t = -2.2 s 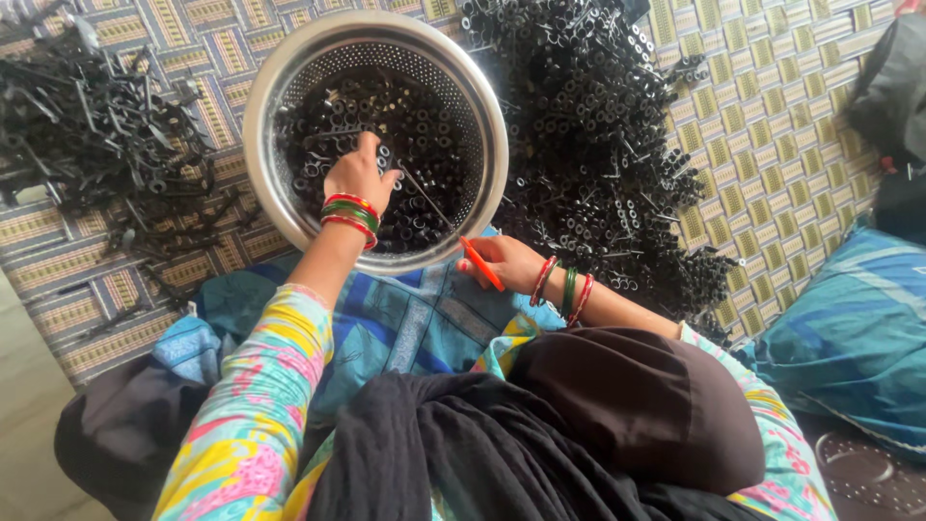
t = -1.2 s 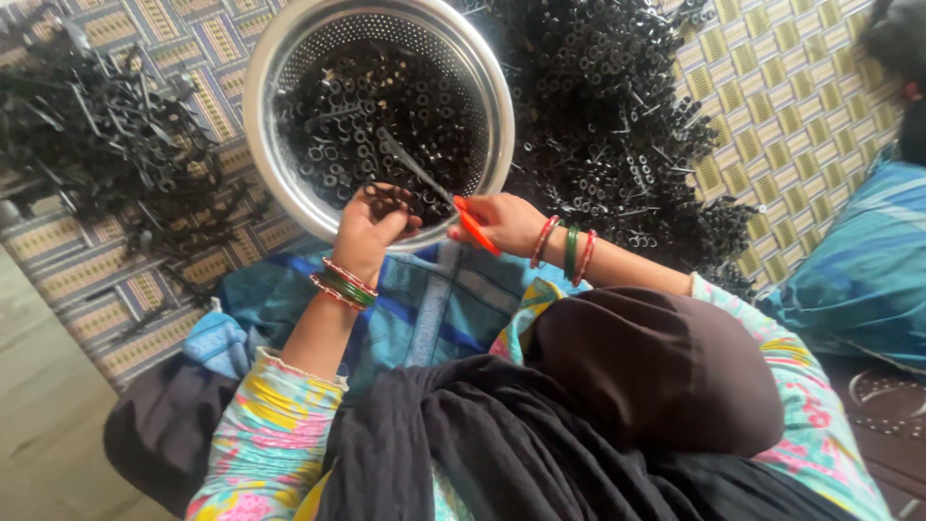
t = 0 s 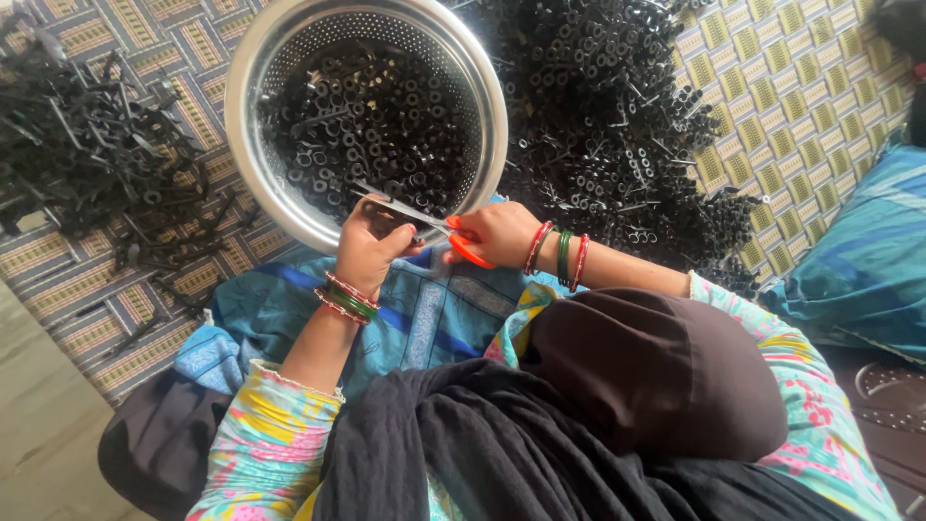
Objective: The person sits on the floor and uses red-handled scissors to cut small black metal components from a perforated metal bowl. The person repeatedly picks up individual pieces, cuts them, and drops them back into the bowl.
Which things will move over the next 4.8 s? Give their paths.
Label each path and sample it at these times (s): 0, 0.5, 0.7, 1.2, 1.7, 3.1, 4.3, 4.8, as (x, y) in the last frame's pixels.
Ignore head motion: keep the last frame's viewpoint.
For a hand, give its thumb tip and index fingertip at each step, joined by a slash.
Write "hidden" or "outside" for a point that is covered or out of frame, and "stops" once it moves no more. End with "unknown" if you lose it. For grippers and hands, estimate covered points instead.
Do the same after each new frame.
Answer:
red-handled scissors: (435, 224) (444, 206) (449, 197) (448, 201) (438, 215) (443, 203) (431, 197) (432, 198)
black strip of small rings: (386, 216) (381, 209) (365, 207) (361, 183) (393, 202) (397, 217) hidden hidden
left hand: (414, 223)/(403, 202) (401, 217)/(410, 204) (382, 226)/(386, 181) (384, 188)/(388, 186) (393, 193)/(400, 193) (407, 212)/(409, 215) (307, 146)/(310, 120) (300, 144)/(293, 122)
right hand: (449, 253)/(463, 236) (451, 241)/(474, 242) (452, 229)/(473, 242) (454, 236)/(471, 235) (448, 254)/(474, 238) (448, 241)/(476, 253) (435, 232)/(459, 252) (434, 232)/(456, 248)

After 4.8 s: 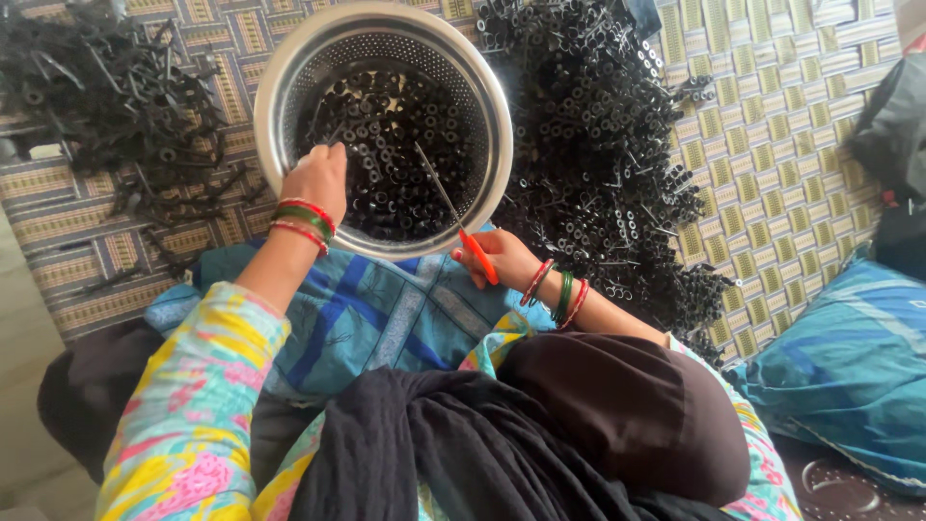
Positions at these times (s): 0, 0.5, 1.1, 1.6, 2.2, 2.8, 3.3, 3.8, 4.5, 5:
red-handled scissors: (457, 221) (450, 237) (442, 239) (444, 237) (454, 223) (437, 248) (438, 244) (450, 231) (449, 225) (442, 239)
black strip of small rings: hidden (386, 200) (388, 213) (401, 231) (381, 202) (390, 223) (415, 244) hidden hidden hidden
left hand: (349, 152)/(348, 131) (400, 203)/(393, 189) (416, 221)/(407, 204) (426, 241)/(423, 219) (385, 205)/(387, 190) (404, 218)/(395, 207) (418, 230)/(413, 213) (305, 133)/(311, 138) (365, 194)/(371, 181) (401, 212)/(387, 194)
right hand: (454, 253)/(470, 272) (453, 275)/(468, 248) (446, 276)/(457, 248) (445, 276)/(458, 250) (449, 255)/(464, 269) (441, 288)/(449, 261) (443, 283)/(454, 274) (450, 262)/(460, 276) (445, 268)/(469, 265) (446, 277)/(462, 245)

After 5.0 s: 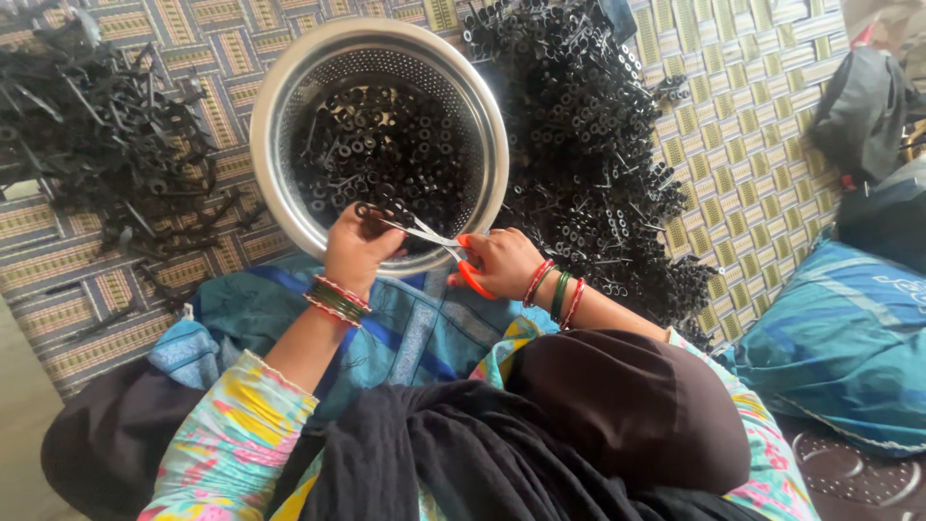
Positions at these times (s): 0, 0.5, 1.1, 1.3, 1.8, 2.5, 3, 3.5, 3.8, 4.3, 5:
red-handled scissors: (444, 243) (440, 245) (440, 248) (443, 242) (443, 251) (443, 250) (443, 250) (452, 243) (456, 239) (457, 234) (460, 227)
black strip of small rings: (382, 216) (388, 221) (404, 242) (387, 237) (392, 224) (419, 241) (422, 250) hidden hidden hidden hidden
black strip of small rings: hidden hidden hidden hidden hidden hidden hidden hidden hidden (359, 179) (384, 210)
left hand: (408, 220)/(394, 203) (419, 232)/(406, 209) (428, 255)/(431, 240) (415, 244)/(422, 235) (404, 218)/(398, 206) (424, 238)/(420, 222) (435, 252)/(432, 232) (302, 153)/(311, 155) (354, 195)/(352, 184) (368, 200)/(376, 185) (393, 197)/(386, 193)
right hand: (450, 280)/(462, 248) (446, 282)/(453, 254) (446, 284)/(457, 260) (447, 277)/(472, 278) (448, 286)/(452, 258) (449, 286)/(455, 273) (450, 283)/(468, 284) (451, 274)/(471, 288) (457, 275)/(473, 286) (456, 271)/(468, 281) (458, 267)/(471, 262)

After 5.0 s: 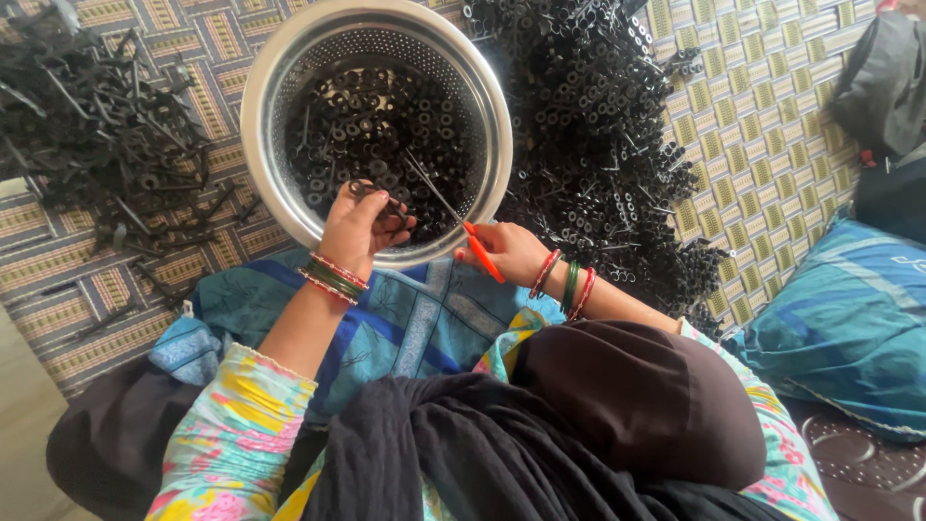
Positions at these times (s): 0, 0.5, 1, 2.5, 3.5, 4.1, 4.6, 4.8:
red-handled scissors: (457, 216) (446, 232) (444, 233) (446, 238) (454, 227) (479, 193) (490, 184) (492, 184)
black strip of small rings: (378, 200) (392, 212) (403, 223) (404, 221) hidden hidden hidden hidden
black strip of small rings: hidden hidden hidden hidden (343, 178) (413, 197) (439, 238) (440, 233)
left hand: (386, 186)/(379, 181) (426, 218)/(410, 200) (432, 230)/(421, 203) (420, 212)/(411, 210) (360, 174)/(345, 157) (383, 200)/(404, 184) (413, 245)/(432, 228) (439, 241)/(430, 200)
right hand: (456, 256)/(469, 251) (453, 273)/(460, 233) (452, 275)/(456, 239) (451, 279)/(459, 254) (457, 263)/(473, 268) (467, 232)/(460, 240) (471, 234)/(466, 239) (463, 242)/(461, 244)

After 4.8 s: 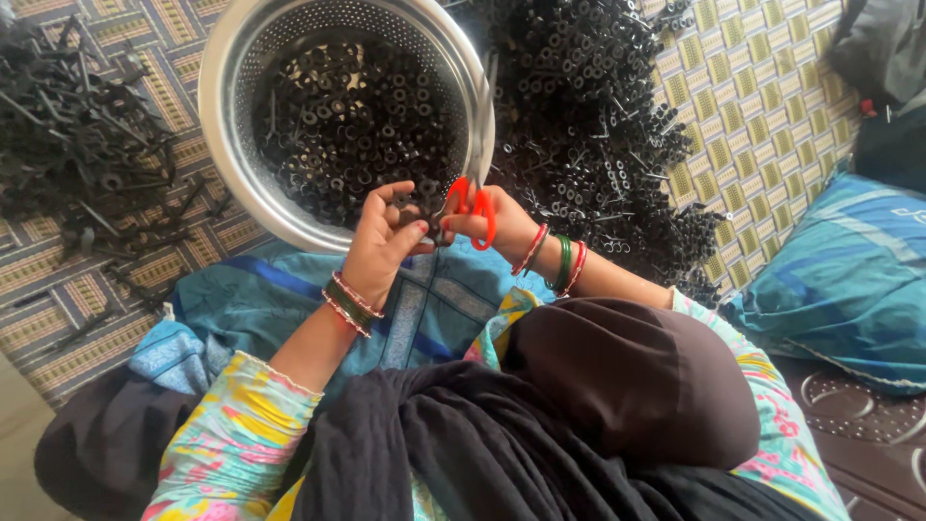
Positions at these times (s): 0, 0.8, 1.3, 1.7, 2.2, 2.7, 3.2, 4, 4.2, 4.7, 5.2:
red-handled scissors: (473, 162) (424, 220) (421, 223) (421, 222) (432, 206) (423, 227) (426, 219) (435, 207) (438, 202) (441, 203) (448, 157)
black strip of small rings: (422, 217) (363, 192) (370, 209) (381, 216) (362, 207) (371, 211) (396, 213) hidden hidden hidden hidden
left hand: (422, 225)/(410, 183) (379, 206)/(347, 170) (394, 213)/(378, 189) (406, 224)/(396, 197) (383, 209)/(383, 194) (396, 207)/(385, 195) (409, 213)/(403, 195) (85, 118)/(164, 105) (277, 102)/(284, 96) (362, 104)/(333, 47) (413, 234)/(435, 214)
right hand: (447, 224)/(445, 226) (437, 255)/(447, 223) (442, 250)/(443, 231) (440, 252)/(441, 230) (434, 241)/(446, 249) (435, 269)/(450, 247) (437, 261)/(452, 249) (440, 244)/(461, 258) (442, 238)/(461, 254) (445, 241)/(453, 252) (436, 195)/(427, 198)

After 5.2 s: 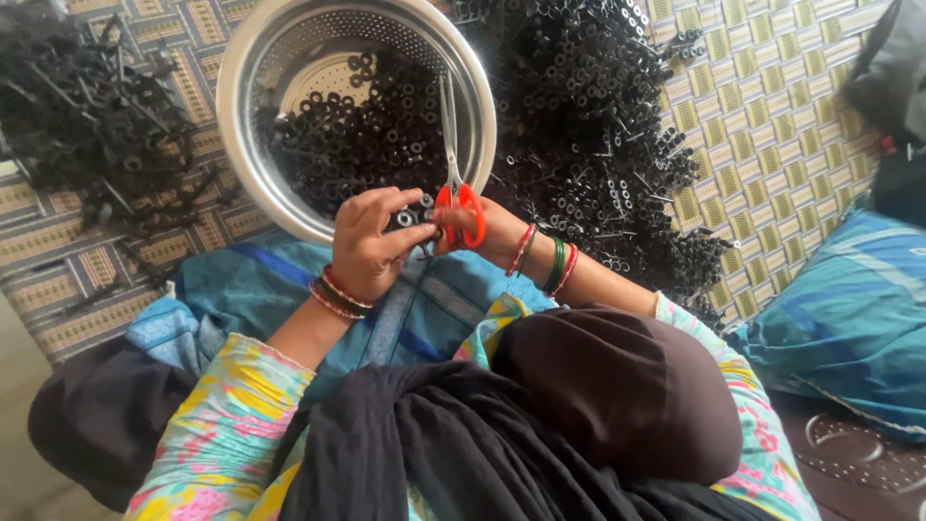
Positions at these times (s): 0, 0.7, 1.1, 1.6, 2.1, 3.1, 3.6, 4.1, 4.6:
red-handled scissors: (453, 169) (437, 213) (425, 219) (427, 222) (437, 214) (432, 231) (432, 224) (434, 222) (442, 217)
black strip of small rings: (414, 217) (347, 180) (366, 198) (375, 210) (376, 211) (387, 214) (403, 219) (411, 235) hidden
left hand: (411, 239)/(432, 221) (375, 183)/(363, 168) (397, 200)/(383, 182) (407, 213)/(396, 189) (395, 218)/(402, 202) (395, 198)/(381, 195) (407, 211)/(400, 201) (418, 225)/(410, 202) (256, 122)/(283, 121)
right hand: (438, 205)/(430, 208) (441, 246)/(461, 233) (432, 262)/(444, 231) (431, 262)/(441, 231) (436, 251)/(459, 249) (440, 270)/(450, 247) (439, 262)/(455, 258) (439, 259)/(460, 259) (443, 254)/(469, 260)

